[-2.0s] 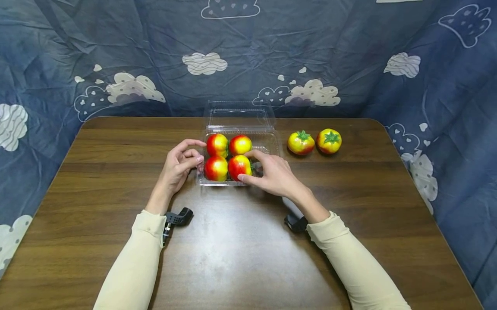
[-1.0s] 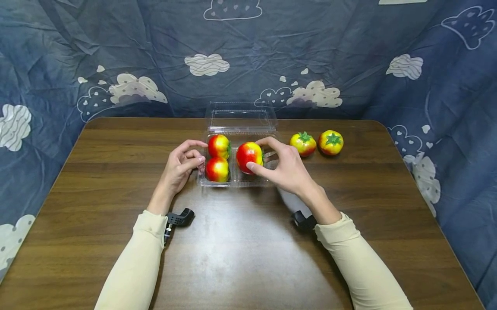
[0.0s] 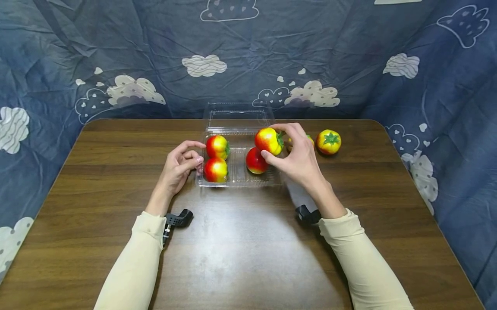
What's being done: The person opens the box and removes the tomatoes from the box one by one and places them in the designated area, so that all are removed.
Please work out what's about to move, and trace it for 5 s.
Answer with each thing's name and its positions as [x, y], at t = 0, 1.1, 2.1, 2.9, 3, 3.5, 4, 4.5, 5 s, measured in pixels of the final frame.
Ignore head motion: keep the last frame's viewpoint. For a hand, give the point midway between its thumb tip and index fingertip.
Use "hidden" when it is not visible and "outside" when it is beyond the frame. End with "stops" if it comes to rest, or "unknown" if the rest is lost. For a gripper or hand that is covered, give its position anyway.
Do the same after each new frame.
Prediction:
red and yellow tomato: [269, 142] [323, 126] [363, 130] [358, 140] stops
right hand: [274, 140] [324, 124] [366, 126] [361, 137] [361, 138] [360, 137] [363, 130] [361, 127] [354, 123]

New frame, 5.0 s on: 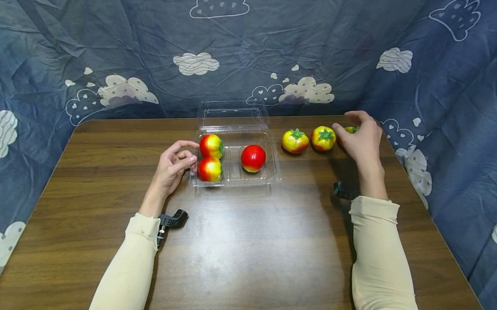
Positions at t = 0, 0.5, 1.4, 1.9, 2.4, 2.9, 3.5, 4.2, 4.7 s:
red and yellow tomato: [253, 158] [253, 158] [253, 158] [253, 158] [253, 158] [253, 158] [252, 163] [249, 161] [247, 151]
right hand: [347, 119] [331, 120] [296, 130] [283, 138] [267, 147] [261, 155] [259, 161] [256, 161] [251, 150]

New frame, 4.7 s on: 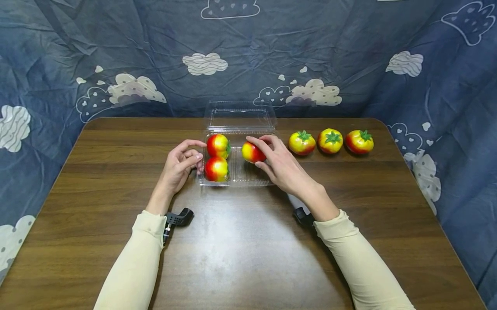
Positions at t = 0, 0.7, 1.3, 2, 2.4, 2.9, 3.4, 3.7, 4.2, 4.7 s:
red and yellow tomato: [254, 152] [260, 145] [264, 147] [272, 146] [273, 143] [287, 139] [305, 154] [306, 160] [306, 169] [307, 169]
right hand: [258, 151] [265, 146] [271, 148] [277, 144] [278, 138] [288, 135] [310, 151] [310, 159] [308, 168] [309, 168]

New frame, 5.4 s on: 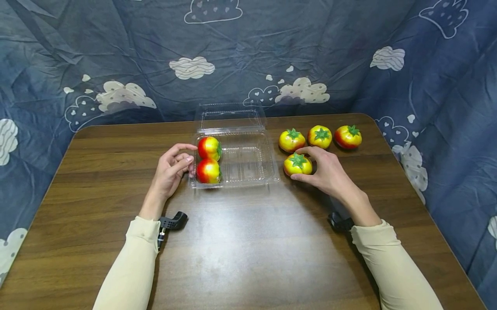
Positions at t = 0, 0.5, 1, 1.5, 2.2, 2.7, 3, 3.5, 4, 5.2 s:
red and yellow tomato: [208, 171] [208, 171] [208, 171] [208, 171] [208, 171] [208, 171] [208, 171] [208, 171] [207, 171] [222, 148]
right hand: [301, 165] [301, 164] [299, 155] [276, 146] [228, 138] [219, 153] [220, 161] [217, 168] [216, 170] [231, 144]

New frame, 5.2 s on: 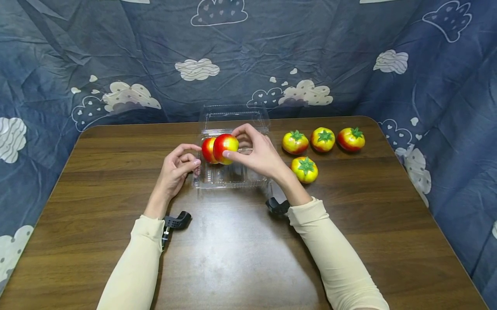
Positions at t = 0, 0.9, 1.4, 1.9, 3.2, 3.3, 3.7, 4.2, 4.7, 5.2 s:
red and yellow tomato: [226, 149] [233, 151] [249, 149] [290, 142] [332, 163] stops
right hand: [236, 145] [235, 149] [250, 147] [290, 140] [333, 160] [333, 161] [335, 158] [334, 155] [333, 148] [325, 143]

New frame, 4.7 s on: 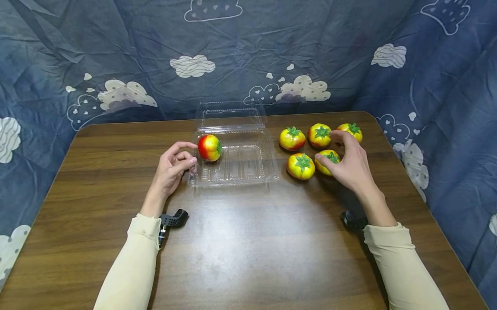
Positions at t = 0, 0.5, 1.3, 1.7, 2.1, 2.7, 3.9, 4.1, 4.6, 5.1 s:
right hand: [330, 144] [321, 140] [272, 128] [248, 125] [224, 127] [219, 139] [216, 149] [216, 149] [216, 146] [215, 143]

